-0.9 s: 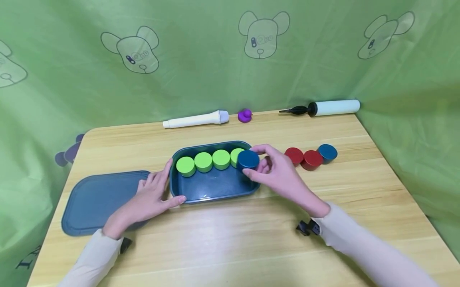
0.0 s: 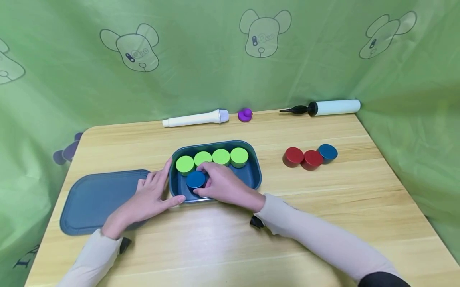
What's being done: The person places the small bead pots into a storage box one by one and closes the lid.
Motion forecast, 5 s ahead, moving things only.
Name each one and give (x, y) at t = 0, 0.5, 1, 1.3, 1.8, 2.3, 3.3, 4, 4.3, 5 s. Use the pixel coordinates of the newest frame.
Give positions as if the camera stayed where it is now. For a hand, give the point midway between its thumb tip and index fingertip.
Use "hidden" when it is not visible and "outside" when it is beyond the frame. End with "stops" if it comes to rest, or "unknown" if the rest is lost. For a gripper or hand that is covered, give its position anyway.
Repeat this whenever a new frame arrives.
blue round bead pot: (196, 182) (190, 184) (185, 183) stops
right hand: (207, 181) (202, 182) (203, 181) (203, 181) (212, 179) (229, 174) (290, 160) (342, 149) (340, 150) (334, 151)

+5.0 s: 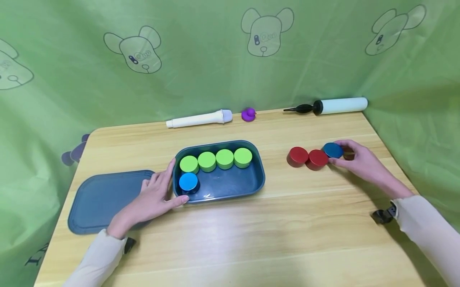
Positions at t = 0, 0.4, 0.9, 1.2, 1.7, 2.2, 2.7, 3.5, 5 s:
blue round bead pot: (332, 151) (337, 149) (333, 140) (320, 145) (283, 156) (243, 168) (218, 177) (208, 178) (208, 179)
right hand: (340, 151) (347, 147) (342, 140) (328, 143) (293, 155) (253, 168) (229, 175) (223, 178) (282, 159)

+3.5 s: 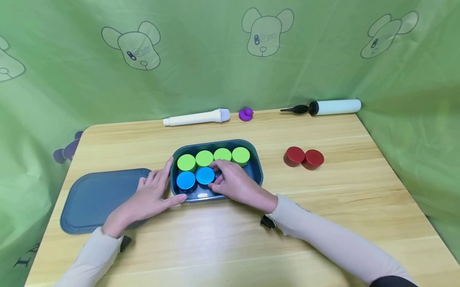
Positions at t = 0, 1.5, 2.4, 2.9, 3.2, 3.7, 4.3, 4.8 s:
red round bead pot: (313, 159) (313, 159) (313, 159) (314, 159) (315, 160) (320, 161) (319, 149) (301, 148)
right hand: (221, 177) (280, 158) (321, 155) (322, 158) (322, 158) (328, 159) (327, 148) (309, 147)

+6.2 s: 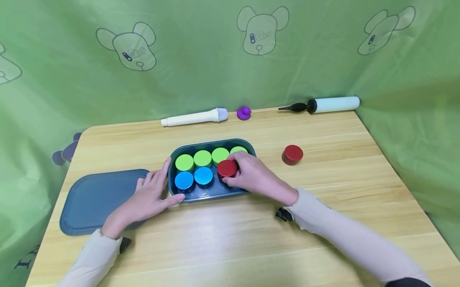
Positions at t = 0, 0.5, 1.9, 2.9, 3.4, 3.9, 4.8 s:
red round bead pot: (292, 155) (292, 155) (292, 155) (293, 155) (293, 154) (288, 155) (253, 162)
right hand: (238, 170) (234, 176) (260, 160) (303, 151) (302, 154) (298, 154) (262, 161)

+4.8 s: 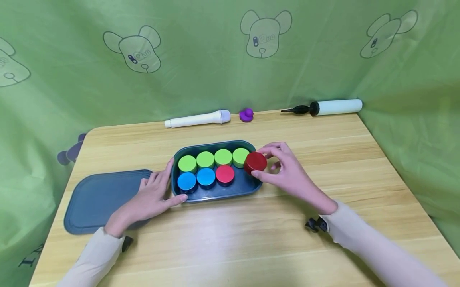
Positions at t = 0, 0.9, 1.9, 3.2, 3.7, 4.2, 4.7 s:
red round bead pot: (255, 163) (245, 174) stops
dark blue storage box lid: (110, 201) (110, 201) (110, 201) (110, 201) (116, 202) (116, 199) (113, 190)
right hand: (265, 163) (257, 174) (259, 162) (263, 165) stops

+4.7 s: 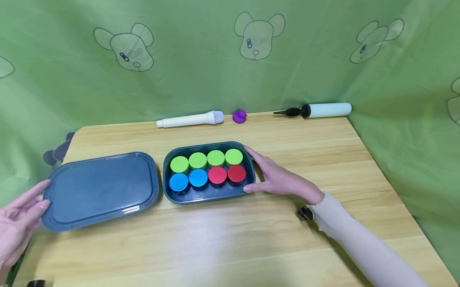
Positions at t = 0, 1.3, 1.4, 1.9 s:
dark blue storage box lid: (101, 191) (190, 165) (195, 164) (203, 145)
left hand: (63, 190) (155, 162) (160, 161) (169, 157)
right hand: (255, 166) (242, 153) (246, 152) (263, 141)

